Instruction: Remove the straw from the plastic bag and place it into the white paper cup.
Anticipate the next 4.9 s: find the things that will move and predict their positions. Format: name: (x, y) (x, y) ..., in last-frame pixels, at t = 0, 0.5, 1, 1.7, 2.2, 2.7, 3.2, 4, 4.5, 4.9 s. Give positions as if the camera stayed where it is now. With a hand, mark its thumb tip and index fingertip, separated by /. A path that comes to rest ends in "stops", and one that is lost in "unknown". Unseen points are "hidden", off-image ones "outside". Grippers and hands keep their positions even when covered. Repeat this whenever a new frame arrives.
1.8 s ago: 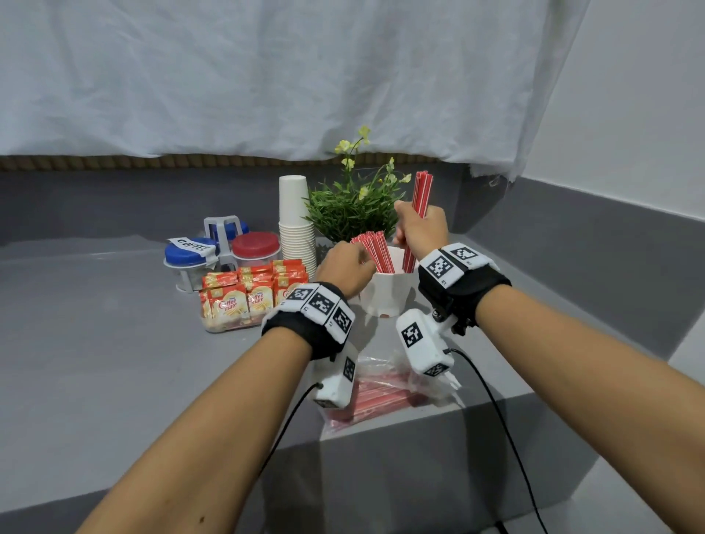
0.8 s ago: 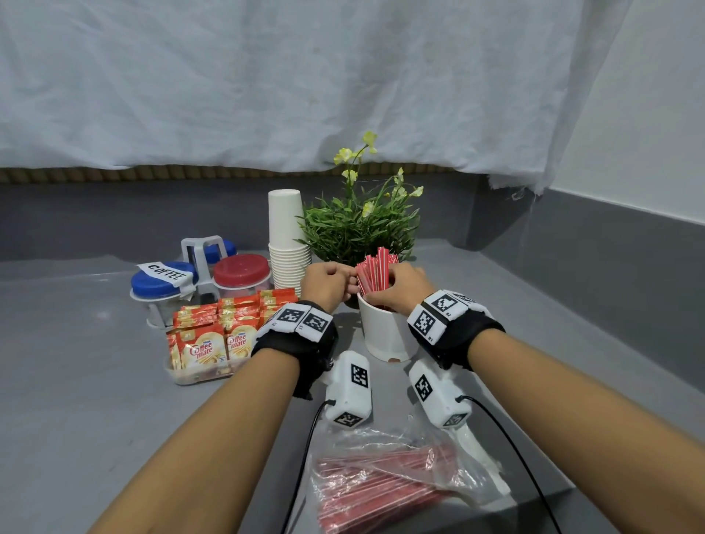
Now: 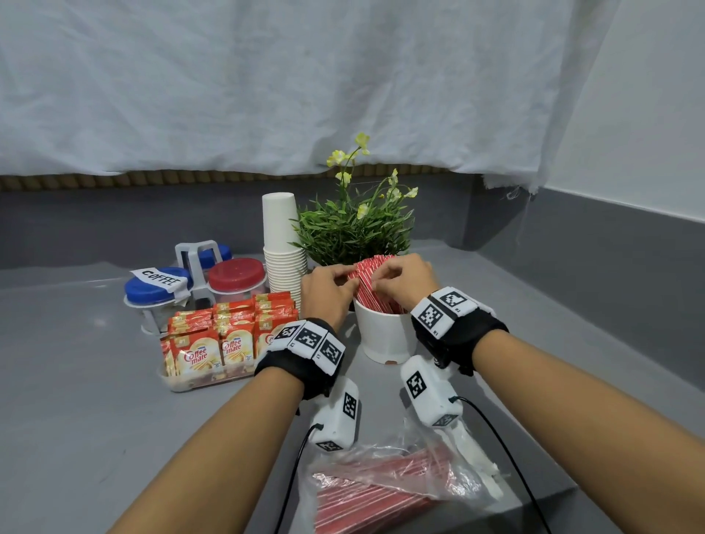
clear plastic bag: (391, 481) (391, 481) (391, 481) (391, 481) (414, 478) (407, 503) (417, 512) (420, 495) (428, 483) (433, 492)
bunch of red straws: hidden hidden hidden hidden hidden hidden hidden (438, 431) (466, 415) (502, 408)
left hand: (356, 275)/(354, 262) (368, 277)/(357, 248) (374, 278)/(359, 253) (411, 364)/(403, 355) (414, 473)/(391, 415) (403, 495)/(377, 455) (405, 477)/(379, 474) (403, 462)/(384, 462) (410, 463)/(386, 461) (414, 476)/(421, 421)
right hand: (374, 282)/(371, 282) (390, 280)/(376, 251) (388, 279)/(373, 249) (432, 388)/(434, 373) (466, 451)/(451, 464) (421, 461)/(413, 469) (428, 460)/(432, 475) (439, 414)/(456, 413) (449, 381)/(453, 412) (465, 358)/(480, 397)

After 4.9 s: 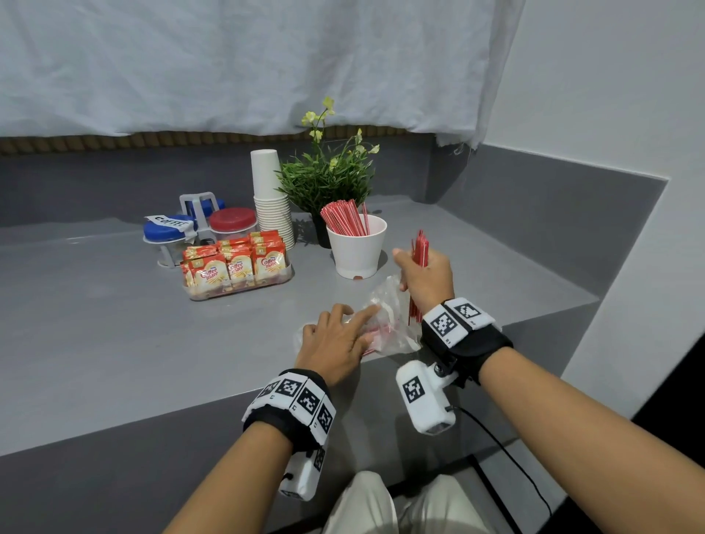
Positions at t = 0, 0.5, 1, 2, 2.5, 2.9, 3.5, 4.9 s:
clear plastic bag: (377, 327) (373, 329) (354, 332) stops
bunch of red straws: (419, 275) (415, 293) (400, 204) (349, 216) hidden hidden hidden hidden
left hand: (369, 330)/(374, 300) (379, 338)/(370, 313) (364, 240)/(358, 243) (329, 211)/(324, 210) (328, 195)/(327, 188) (322, 203)/(319, 189) (331, 217)/(331, 200) (344, 216)/(345, 227)
right hand: (398, 249)/(405, 268) (391, 284)/(400, 302) (378, 192)/(382, 231) (330, 235)/(339, 232) (343, 229)/(344, 225) (340, 227)/(349, 222) (351, 217)/(351, 200) (382, 232)/(374, 235)

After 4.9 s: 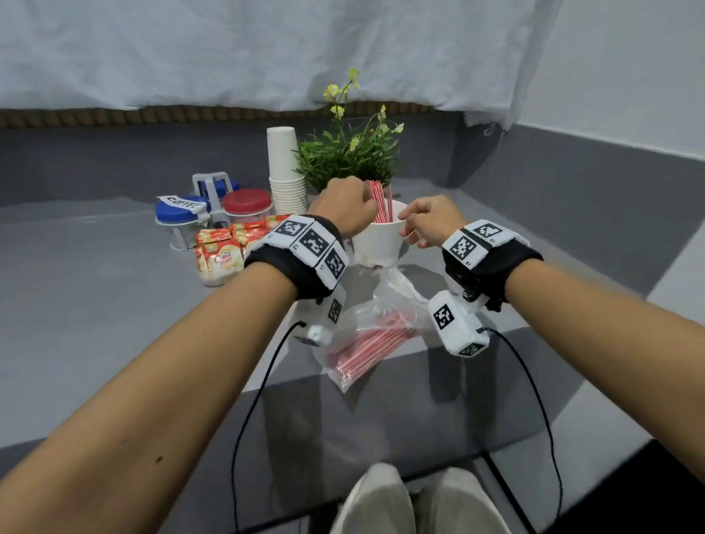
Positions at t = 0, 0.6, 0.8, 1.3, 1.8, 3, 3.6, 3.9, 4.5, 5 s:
clear plastic bag: (372, 334) (393, 327) (394, 333) (392, 335) (382, 331) (386, 321) (392, 320) (395, 320) (398, 309) (370, 336)
bunch of red straws: hidden hidden hidden hidden hidden (420, 287) (443, 276) (441, 272) (439, 222) (418, 168)
left hand: (369, 202)/(369, 214) (400, 362)/(382, 320) (394, 362)/(380, 321) (378, 338)/(374, 325) (382, 334)/(369, 330) (387, 322)/(383, 305) (387, 314)/(382, 324) (388, 317)/(382, 319) (408, 313)/(385, 313) (361, 195)/(355, 206)
right hand: (408, 220)/(401, 224) (426, 319)/(420, 328) (414, 312)/(399, 319) (405, 333)/(392, 326) (408, 313)/(408, 311) (416, 270)/(418, 274) (415, 237)/(430, 257) (416, 240)/(429, 264) (416, 202)/(423, 236) (401, 152)/(399, 186)

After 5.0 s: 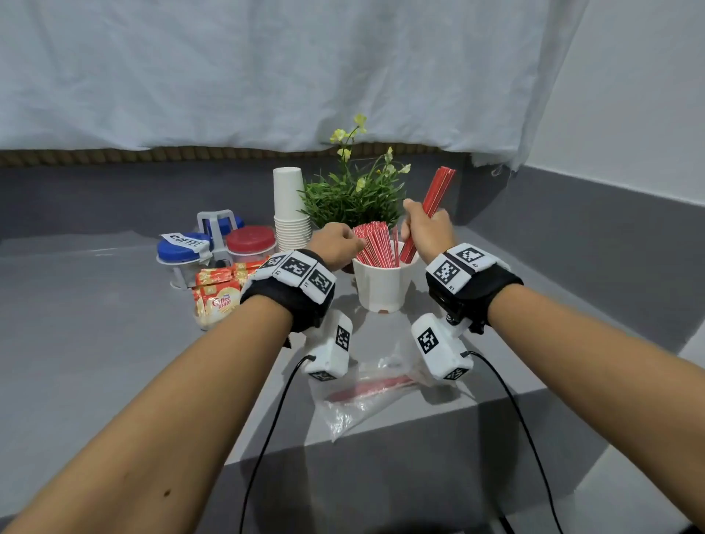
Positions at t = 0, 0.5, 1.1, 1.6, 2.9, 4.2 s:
bunch of red straws: (425, 215) (383, 234) hidden hidden hidden hidden
left hand: (366, 240)/(360, 251) (353, 242)/(346, 239) (339, 220)/(348, 225) (356, 237)/(354, 229) (360, 235)/(362, 223) (375, 231)/(371, 223)
right hand: (408, 198)/(405, 233) (368, 232)/(372, 252) (363, 258)/(373, 253) (393, 234)/(384, 233) (382, 240)/(376, 214) (416, 232)/(401, 234)

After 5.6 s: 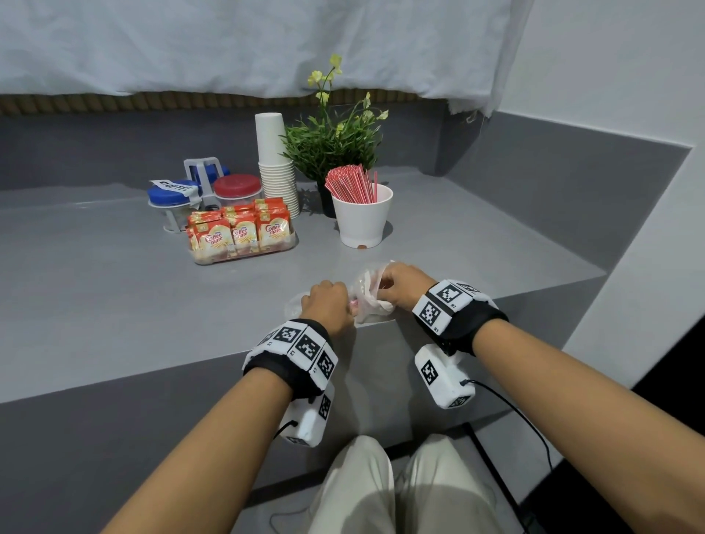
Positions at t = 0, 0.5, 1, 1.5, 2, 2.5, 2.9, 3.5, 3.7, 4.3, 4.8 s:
clear plastic bag: (359, 299) (361, 295) (376, 268) (371, 268) (378, 265) (379, 262) (384, 256) (380, 245) stops
bunch of red straws: (355, 304) (365, 290) (396, 261) (425, 230) (400, 171) (412, 203) (406, 222) (405, 208) (394, 160) (362, 178) hidden
left hand: (349, 310)/(342, 297) (356, 299)/(349, 292) (366, 288)/(363, 265) (354, 298)/(346, 276) (362, 303)/(357, 277) (368, 300)/(366, 266) (382, 288)/(371, 261) (382, 260)/(368, 250) (362, 203)/(357, 216) (333, 188)/(331, 178) (316, 169)/(319, 179)
right hand: (375, 291)/(370, 295) (377, 297)/(369, 299) (411, 255)/(416, 250) (415, 230)/(421, 244) (393, 170)/(385, 174) (402, 201)/(402, 205) (387, 224)/(389, 231) (389, 213)/(389, 231) (377, 177)/(377, 181) (342, 190)/(345, 202) (348, 204)/(351, 204)

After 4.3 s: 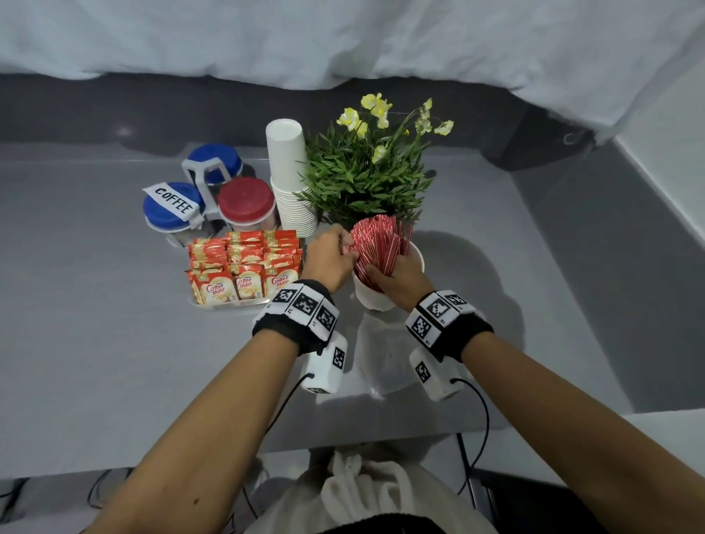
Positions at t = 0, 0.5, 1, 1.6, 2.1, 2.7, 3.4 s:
left hand: (353, 252)/(352, 244) (335, 232)/(338, 237) (364, 248)/(348, 235) (361, 248)/(359, 226) (378, 238)/(363, 206) (367, 241)/(348, 221) (346, 266)/(351, 239)
right hand: (363, 263)/(366, 264) (367, 275)/(372, 271) (394, 242)/(396, 225) (374, 261)/(388, 213) (396, 256)/(393, 208) (390, 258)/(383, 217) (379, 267)/(363, 243)

